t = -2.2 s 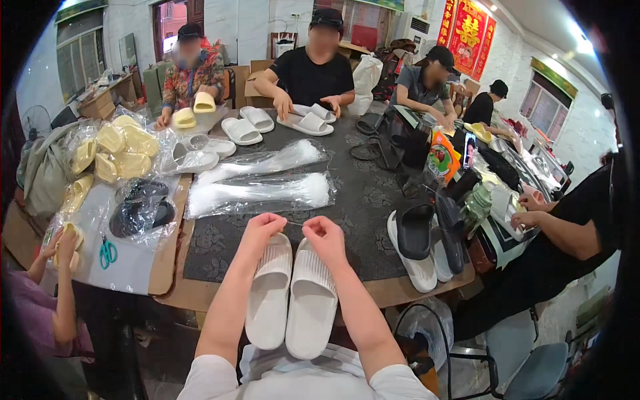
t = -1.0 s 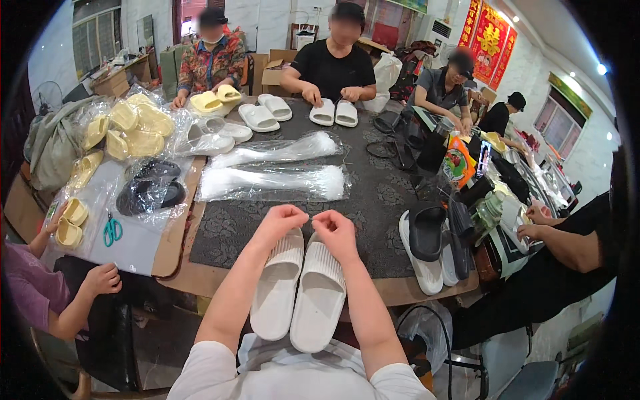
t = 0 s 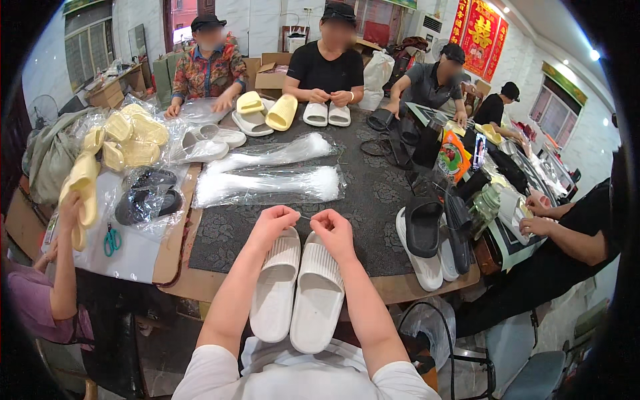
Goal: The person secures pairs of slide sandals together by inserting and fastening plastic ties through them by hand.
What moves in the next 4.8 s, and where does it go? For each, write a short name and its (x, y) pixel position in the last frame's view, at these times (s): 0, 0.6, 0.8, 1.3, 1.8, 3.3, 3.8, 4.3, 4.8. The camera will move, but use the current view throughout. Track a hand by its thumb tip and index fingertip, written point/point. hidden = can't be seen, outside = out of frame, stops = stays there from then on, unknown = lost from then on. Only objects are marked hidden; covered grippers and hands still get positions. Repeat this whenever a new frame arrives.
pair of white slide sandals: (296, 289) (296, 289) (296, 289) (296, 289) (295, 277) (432, 206) (419, 207) stops
pair of yellow slide sandals: (80, 198) (80, 198) (80, 198) (163, 229) (179, 227) (295, 277) (304, 266) stops
left hand: (299, 216)/(298, 218) (299, 215)/(299, 218) (293, 206)/(294, 210) (212, 221)/(200, 204) (195, 237)/(181, 212) (309, 292)/(294, 257) (317, 285)/(309, 247) (307, 221)/(300, 208) (302, 212)/(302, 210)
right hand: (313, 222)/(315, 220) (317, 221)/(318, 220) (320, 216)/(324, 212) (308, 312)/(309, 291) (280, 295)/(293, 264) (428, 206)/(431, 195) (326, 220)/(333, 214) (321, 208)/(325, 212) (329, 205)/(331, 208)

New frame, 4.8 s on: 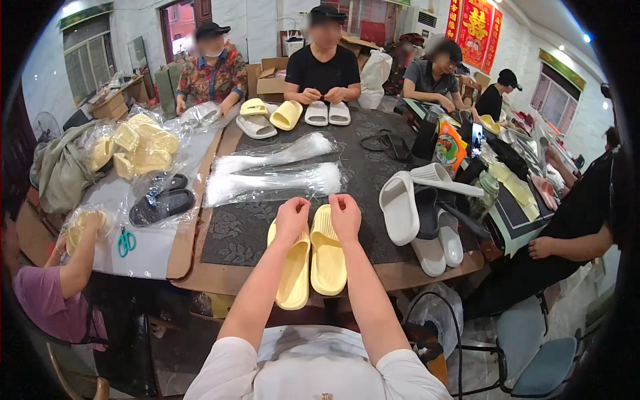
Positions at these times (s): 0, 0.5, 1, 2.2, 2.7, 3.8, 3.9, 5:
right hand: (331, 197)/(334, 200) (327, 200)/(328, 200) (322, 204)/(325, 204) (322, 204)/(326, 204) (323, 204)/(326, 201) (320, 205)/(324, 203) (323, 204)/(326, 202) (328, 201)/(331, 200)

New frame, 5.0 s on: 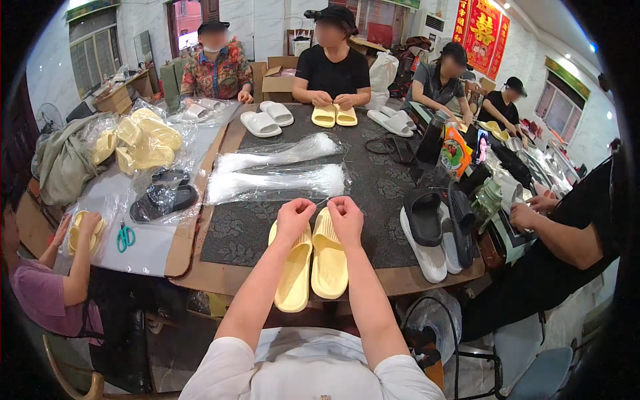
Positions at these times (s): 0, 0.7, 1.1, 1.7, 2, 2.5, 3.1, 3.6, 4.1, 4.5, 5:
right hand: (330, 203)/(333, 202) (329, 203)/(332, 202) (323, 206)/(327, 204) (329, 203)/(332, 202) (327, 203)/(331, 202) (322, 208)/(325, 207) (330, 203)/(333, 203) (318, 210)/(323, 210) (329, 203)/(333, 203) (333, 199)/(337, 198) (307, 248)/(324, 246)

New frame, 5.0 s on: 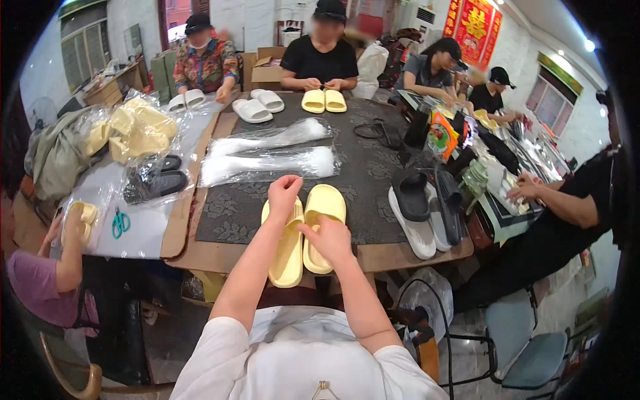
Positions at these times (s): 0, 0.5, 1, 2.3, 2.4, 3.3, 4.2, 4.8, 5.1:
pair of yellow slide sandals: (304, 235) (308, 253) (335, 249) (413, 182) stops
pair of yellow slide sandals: (80, 222) (80, 222) (80, 222) (289, 247) (300, 250) (301, 248) (305, 231) stops
left hand: (300, 179)/(299, 178) (301, 209)/(304, 210) (270, 226)/(271, 214) (301, 243)/(284, 213) (312, 251)/(298, 216) (292, 254)/(301, 250) (306, 178)/(307, 175) (303, 187)/(303, 184) (306, 188)/(307, 186)
right hand: (300, 226)/(316, 224) (304, 250)/(312, 241) (354, 254)/(352, 241) (393, 193)/(408, 174) (362, 208)/(370, 193) (325, 229)/(330, 214) (315, 190)/(316, 180) (319, 195)/(319, 192) (318, 197)/(319, 194)

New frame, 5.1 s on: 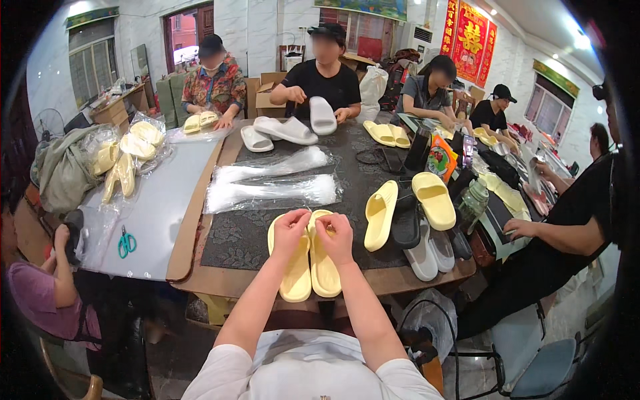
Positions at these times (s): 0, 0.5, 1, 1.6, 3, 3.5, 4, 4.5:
left hand: (308, 215)/(309, 213) (302, 216)/(304, 214) (305, 220)/(307, 219) (304, 218)/(306, 219) (314, 226)/(313, 229) (310, 217)/(311, 216) (308, 218)/(309, 218) (302, 214)/(304, 214)

